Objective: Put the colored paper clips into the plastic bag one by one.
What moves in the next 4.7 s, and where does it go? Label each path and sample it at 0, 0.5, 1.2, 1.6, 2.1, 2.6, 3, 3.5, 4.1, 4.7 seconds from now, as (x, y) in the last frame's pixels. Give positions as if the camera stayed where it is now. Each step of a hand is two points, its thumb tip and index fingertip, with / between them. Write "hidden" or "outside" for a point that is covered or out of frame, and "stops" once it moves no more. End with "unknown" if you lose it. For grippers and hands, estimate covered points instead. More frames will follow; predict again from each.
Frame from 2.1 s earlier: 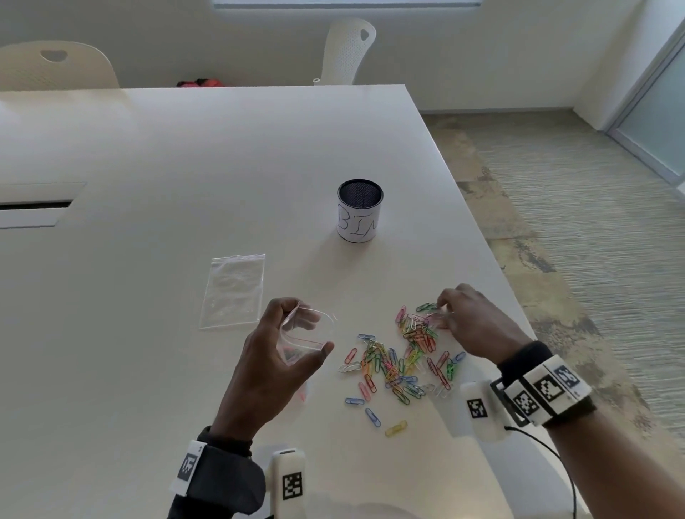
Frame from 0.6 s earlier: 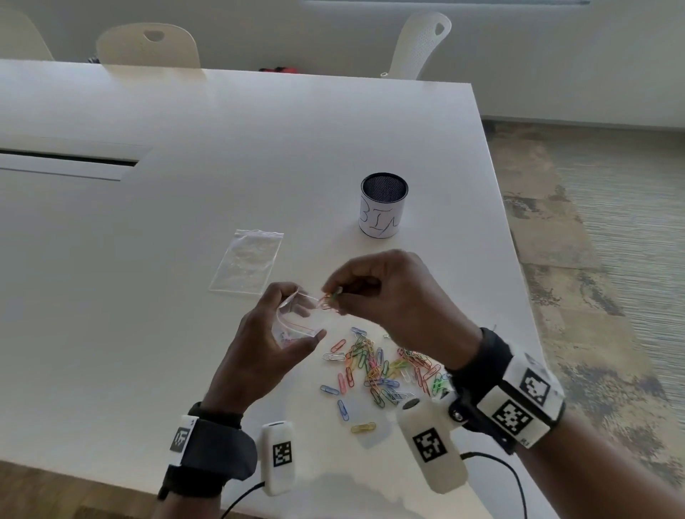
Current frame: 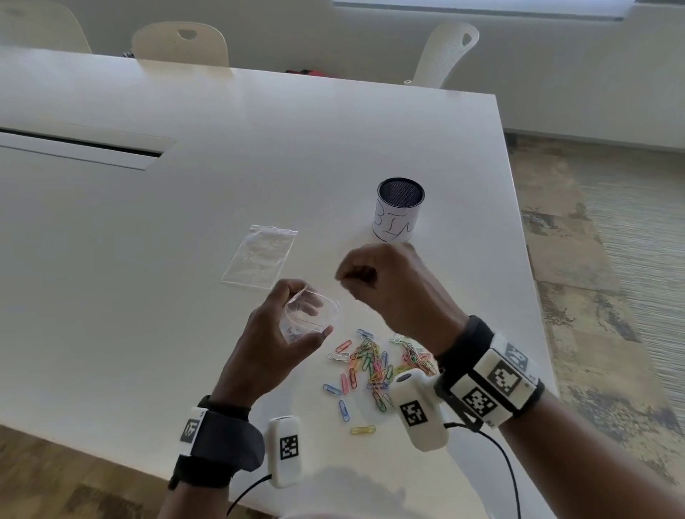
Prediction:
bunch of colored paper clips: (377, 368) (377, 368) (377, 368) (377, 368) (377, 368) (377, 368) (377, 368) (394, 396) (392, 392) (405, 379)
right hand: (347, 286)/(344, 285) (340, 370)/(338, 365) (365, 357)/(359, 366) (373, 351)/(376, 363) (370, 312)/(365, 308) (315, 313)/(311, 308) (346, 428)/(317, 382) (365, 377)/(364, 374) (374, 371)/(371, 383) (368, 320)/(361, 315)

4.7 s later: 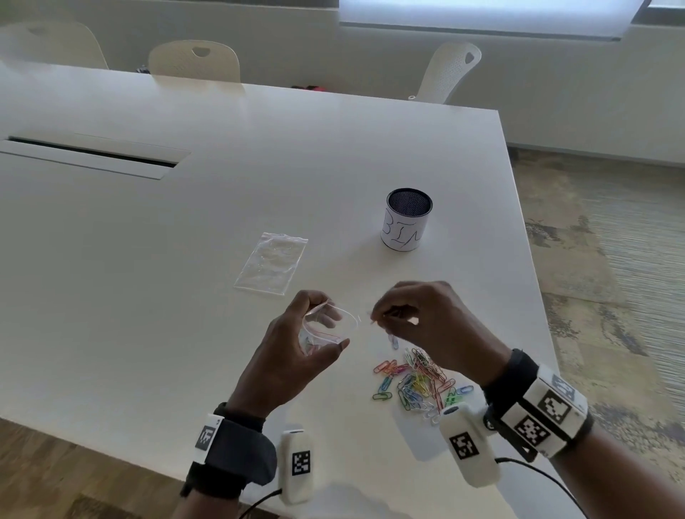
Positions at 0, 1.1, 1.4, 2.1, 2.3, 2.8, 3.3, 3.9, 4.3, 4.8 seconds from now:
clear zip plastic bag: (325, 330) (325, 327) (328, 327) (318, 325) (314, 324) (316, 326) (307, 331) (331, 328) (345, 333) (350, 335)
bunch of colored paper clips: (421, 383) (421, 383) (421, 383) (421, 383) (421, 383) (421, 383) (421, 383) (421, 383) (421, 383) (400, 379)
left hand: (344, 341)/(330, 310) (340, 339)/(330, 309) (341, 339)/(332, 307) (332, 338)/(323, 306) (329, 338)/(321, 304) (328, 341)/(319, 308) (328, 344)/(325, 307) (346, 343)/(336, 304) (360, 350)/(350, 310) (366, 351)/(357, 313)
right hand: (381, 324)/(374, 319) (422, 323)/(417, 310) (409, 342)/(402, 340) (417, 359)/(412, 365) (418, 356)/(412, 354) (345, 305)/(343, 297) (317, 327)/(309, 328) (392, 317)/(402, 302) (435, 419)/(450, 370) (398, 399)/(402, 350)

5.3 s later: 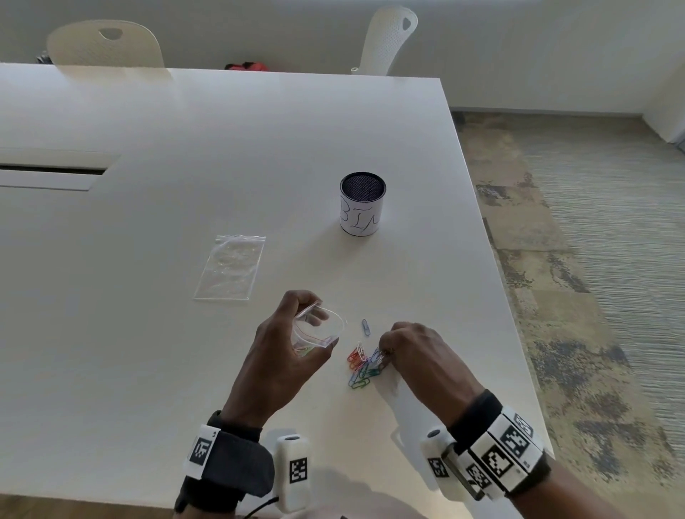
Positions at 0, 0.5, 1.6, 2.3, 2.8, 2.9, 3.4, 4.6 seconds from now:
right hand: (396, 349)/(390, 360) (364, 313)/(361, 305) (358, 373)/(355, 318) (368, 356)/(366, 370) (366, 321)/(363, 317) (355, 315)/(352, 309) (318, 315)/(313, 315) (353, 384)/(361, 341)

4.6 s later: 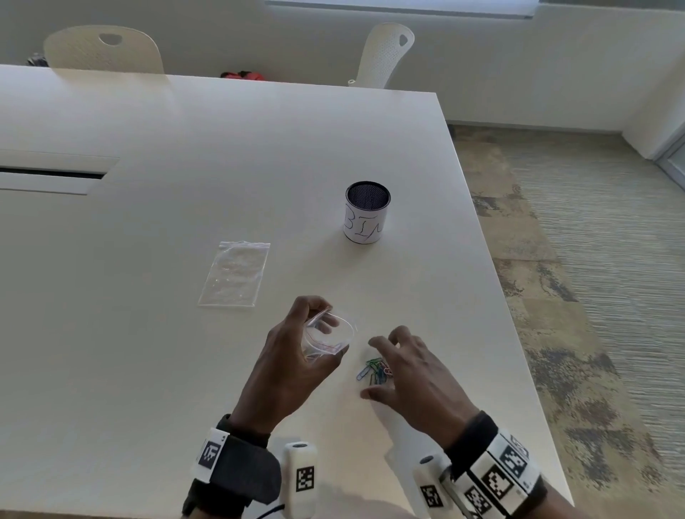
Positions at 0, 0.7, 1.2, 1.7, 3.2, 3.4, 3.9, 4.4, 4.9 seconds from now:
bunch of colored paper clips: (376, 370) (372, 357) (343, 336) (313, 364) (305, 355) (302, 355) (303, 352) (299, 353) (304, 346)
right hand: (362, 391)/(369, 348) (383, 349)/(376, 358) (343, 328)/(339, 321) (340, 318)/(331, 318) (381, 354)/(373, 358) (381, 351)/(375, 349) (330, 324)/(335, 321) (380, 351)/(377, 341) (377, 351)/(368, 347)

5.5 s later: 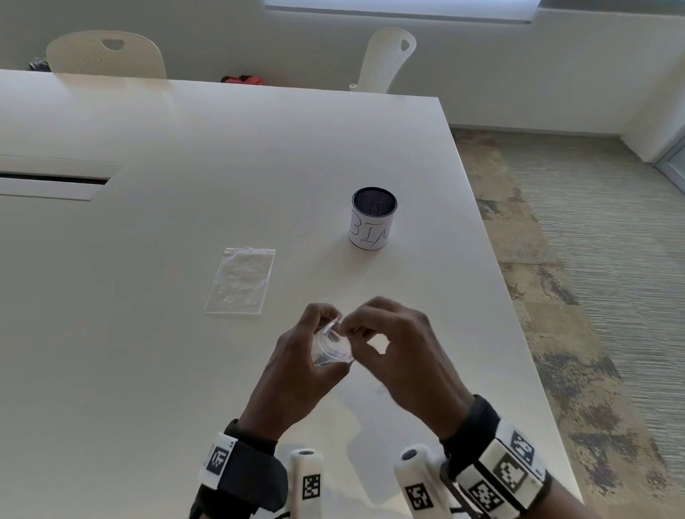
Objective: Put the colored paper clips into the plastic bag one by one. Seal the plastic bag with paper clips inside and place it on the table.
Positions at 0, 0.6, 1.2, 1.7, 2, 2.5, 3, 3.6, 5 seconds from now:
clear zip plastic bag: (331, 346) (334, 347) (328, 349) (333, 349) (338, 350) (335, 349) (334, 350) (328, 349) (348, 365)
bunch of colored paper clips: (323, 358) (321, 362) (323, 363) (318, 367) (322, 368) (320, 368) (321, 367) (322, 363) (348, 378)
left hand: (346, 362)/(340, 323) (348, 360)/(334, 323) (346, 363)/(337, 324) (347, 360)/(333, 326) (350, 363)/(338, 327) (347, 362)/(336, 326) (349, 362)/(338, 327) (354, 360)/(337, 322) (331, 346)/(329, 326)
right hand: (351, 335)/(343, 333) (385, 379)/(377, 376) (345, 340)/(347, 339) (401, 366)/(397, 367) (396, 363)/(390, 356) (398, 360)/(396, 361) (359, 331)/(361, 331) (333, 374)/(338, 357) (383, 341)/(386, 345)

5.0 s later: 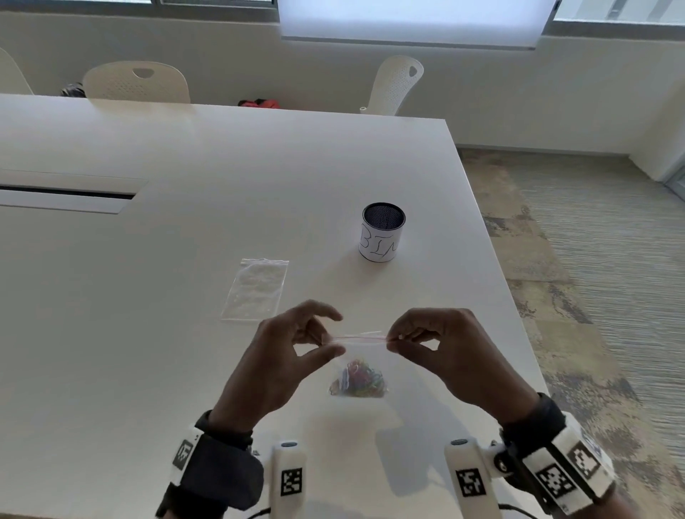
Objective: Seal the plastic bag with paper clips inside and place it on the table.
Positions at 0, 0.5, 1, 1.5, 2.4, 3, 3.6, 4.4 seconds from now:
clear zip plastic bag: (359, 367) (362, 368) (365, 366) (366, 366) (367, 362) (367, 363) (372, 362) (340, 300)
bunch of colored paper clips: (359, 380) (362, 381) (365, 380) (366, 380) (367, 376) (367, 376) (363, 367) (338, 320)
left hand: (343, 350)/(341, 330) (366, 346)/(365, 339) (374, 346)/(375, 336) (376, 345)/(375, 338) (362, 341)/(364, 342) (355, 347)/(355, 346) (354, 344)/(357, 339) (279, 308)/(280, 303)
right hand: (392, 345)/(395, 349) (390, 344)/(393, 335) (395, 342)/(392, 343) (394, 343)/(396, 347) (382, 339)/(385, 342) (369, 342)/(374, 342) (356, 390)/(349, 342) (337, 323)/(344, 310)

